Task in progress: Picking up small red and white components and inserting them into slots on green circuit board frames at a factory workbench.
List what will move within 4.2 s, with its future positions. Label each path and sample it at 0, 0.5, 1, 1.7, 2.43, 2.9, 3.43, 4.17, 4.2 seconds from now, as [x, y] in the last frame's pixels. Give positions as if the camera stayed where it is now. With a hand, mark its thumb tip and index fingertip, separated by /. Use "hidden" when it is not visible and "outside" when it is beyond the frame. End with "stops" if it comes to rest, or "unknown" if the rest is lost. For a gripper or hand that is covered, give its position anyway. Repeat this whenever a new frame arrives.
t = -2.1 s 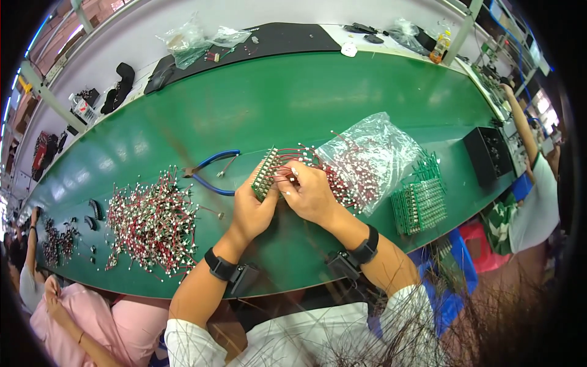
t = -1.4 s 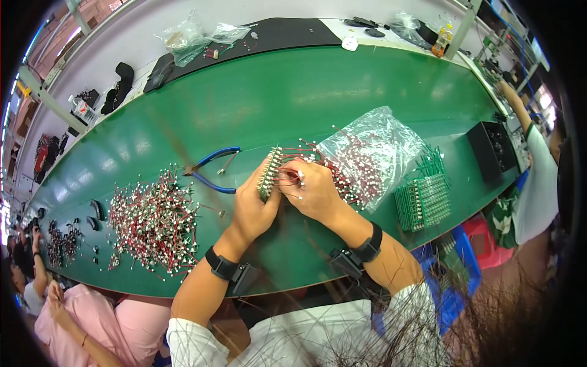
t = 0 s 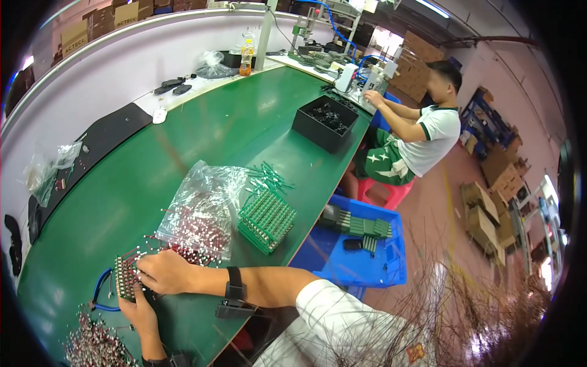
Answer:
green circuit board frame: [127, 278] [122, 281] [125, 280] [124, 277] [129, 270] [136, 275] stops
left hand: [133, 283]/[128, 277] [125, 282]/[121, 275] [131, 281]/[128, 275] [133, 281]/[128, 274] [145, 282]/[142, 284] [147, 279]/[144, 271] [149, 279]/[139, 268] [148, 281]/[135, 266] [148, 281]/[134, 266]

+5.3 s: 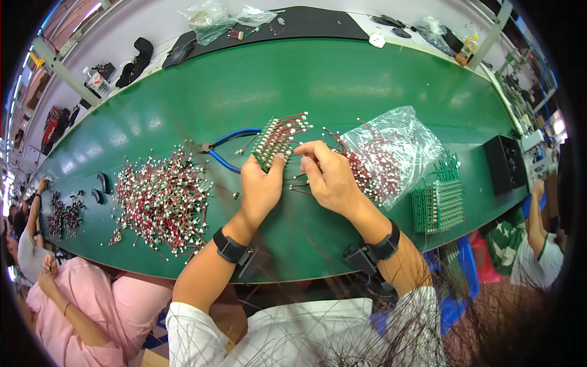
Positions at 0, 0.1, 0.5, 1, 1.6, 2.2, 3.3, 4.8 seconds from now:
green circuit board frame: [272, 144] [271, 143] [275, 146] [288, 151] [291, 153] [292, 153] [288, 152] [267, 146]
bunch of red wires with white connectors: [302, 154] [296, 158] [296, 161] [308, 162] [313, 168] [314, 167] [309, 166] hidden
left hand: [280, 152]/[281, 148] [280, 153]/[281, 147] [284, 157]/[280, 139] [292, 163]/[287, 139] [294, 165]/[289, 136] [296, 166]/[291, 137] [286, 167]/[288, 136] [275, 150]/[275, 139]
right hand: [307, 158]/[301, 149] [304, 161]/[297, 150] [297, 163]/[294, 156] [296, 167]/[297, 159] [296, 166]/[298, 162] [299, 163]/[300, 162] [294, 166]/[297, 165] [311, 153]/[298, 147]

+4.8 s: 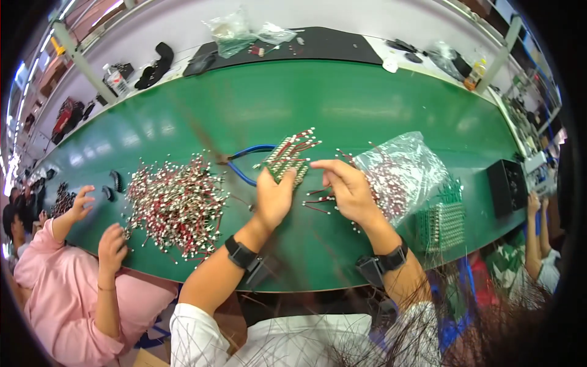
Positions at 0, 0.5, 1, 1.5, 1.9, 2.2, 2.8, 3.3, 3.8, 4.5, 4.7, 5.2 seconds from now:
green circuit board frame: [286, 163] [296, 165] [297, 167] [301, 167] [304, 169] [306, 170] [307, 169] [282, 158] stops
bunch of red wires with white connectors: hidden [312, 174] [314, 183] [320, 183] [323, 188] [324, 189] [324, 191] hidden hidden hidden hidden hidden
bunch of red wires with white connectors: [318, 200] [318, 200] [318, 200] [318, 200] [318, 200] [318, 200] [318, 200] [318, 200] [318, 200] [314, 195] [325, 172] [335, 158]
left hand: [293, 168]/[294, 157] [305, 176]/[307, 168] [305, 181]/[301, 157] [309, 182]/[301, 154] [307, 185]/[305, 155] [307, 186]/[306, 155] [304, 186]/[307, 155] [289, 165]/[289, 161] [289, 165]/[284, 152] stops
right hand: [328, 173]/[316, 167] [319, 183]/[309, 174] [316, 183]/[316, 177] [314, 183]/[313, 175] [313, 185]/[313, 177] [313, 186]/[314, 178] [313, 184]/[314, 179] [333, 174]/[321, 165] [327, 210]/[320, 180] [328, 191]/[328, 187] [333, 174]/[336, 173] [337, 163]/[338, 160]

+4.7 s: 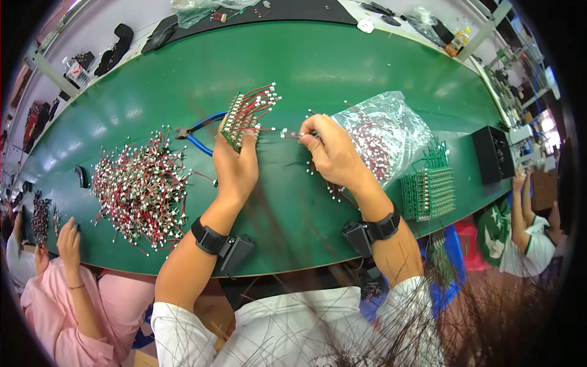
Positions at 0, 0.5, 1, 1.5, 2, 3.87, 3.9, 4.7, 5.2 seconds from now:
green circuit board frame: [239, 120] [241, 120] [245, 121] [249, 123] [252, 124] [279, 136] stops
bunch of red wires with white connectors: [294, 135] [305, 119] [311, 121] [306, 131] [296, 137] [301, 160] [301, 160] [298, 159] [295, 164]
left hand: [250, 131]/[241, 115] [250, 130]/[244, 113] [253, 132]/[246, 114] [259, 133]/[252, 115] [259, 135]/[255, 116] [280, 154]/[276, 120] [280, 153]/[276, 119] [278, 153]/[274, 121] [279, 153]/[271, 117]
right hand: [304, 137]/[307, 136] [307, 124]/[309, 121] [314, 121]/[306, 116] [299, 135]/[297, 127] [297, 141]/[294, 137] [285, 156]/[285, 150] [285, 156]/[285, 150] [283, 158]/[280, 149] [281, 159]/[282, 152]

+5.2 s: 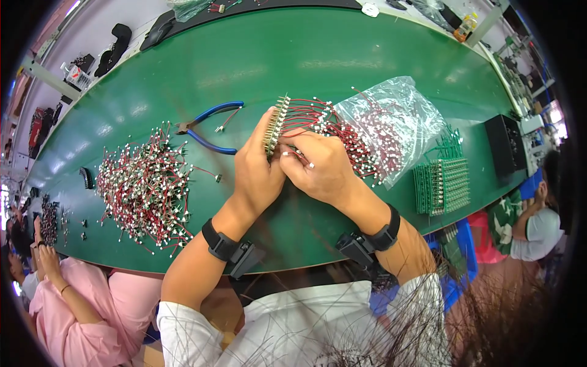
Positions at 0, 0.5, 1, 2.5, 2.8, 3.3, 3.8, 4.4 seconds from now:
green circuit board frame: [277, 125] [280, 125] [252, 118] [280, 127] [281, 127] [282, 125] [283, 124] [260, 128]
bunch of red wires with white connectors: [299, 156] [301, 151] [292, 143] [300, 158] [299, 158] [297, 160] [299, 159] [303, 125]
left hand: [282, 145]/[272, 107] [277, 148]/[273, 111] [261, 128]/[242, 102] [287, 146]/[274, 111] [288, 148]/[276, 112] [285, 146]/[275, 113] [283, 144]/[274, 113] [265, 127]/[264, 112]
right hand: [283, 151]/[284, 144] [286, 149]/[285, 143] [289, 147]/[293, 136] [280, 149]/[285, 146] [281, 151]/[287, 148] [279, 150]/[287, 148] [278, 148]/[287, 146] [305, 126]/[300, 124]

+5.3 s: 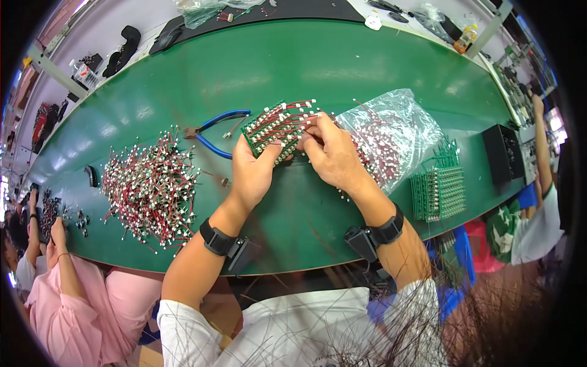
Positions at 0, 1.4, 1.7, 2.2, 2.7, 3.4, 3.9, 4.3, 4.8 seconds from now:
green circuit board frame: [271, 134] [284, 140] [279, 136] [253, 127] [271, 134] [276, 138] stops
bunch of red wires with white connectors: [309, 135] [314, 151] [311, 145] [298, 141] [305, 144] [312, 146] [311, 147] [315, 150] hidden
left hand: [279, 140]/[276, 122] [285, 157]/[283, 127] [285, 152]/[280, 123] [260, 137]/[248, 114] [280, 145]/[270, 120] [284, 153]/[278, 125] [286, 154]/[278, 126] unknown
right hand: [306, 135]/[306, 124] [308, 144]/[306, 137] [306, 138]/[308, 130] [303, 136]/[302, 133] [298, 142]/[302, 138] [303, 141]/[304, 127] [300, 144]/[303, 131] [303, 144]/[304, 132] [294, 143]/[299, 134]

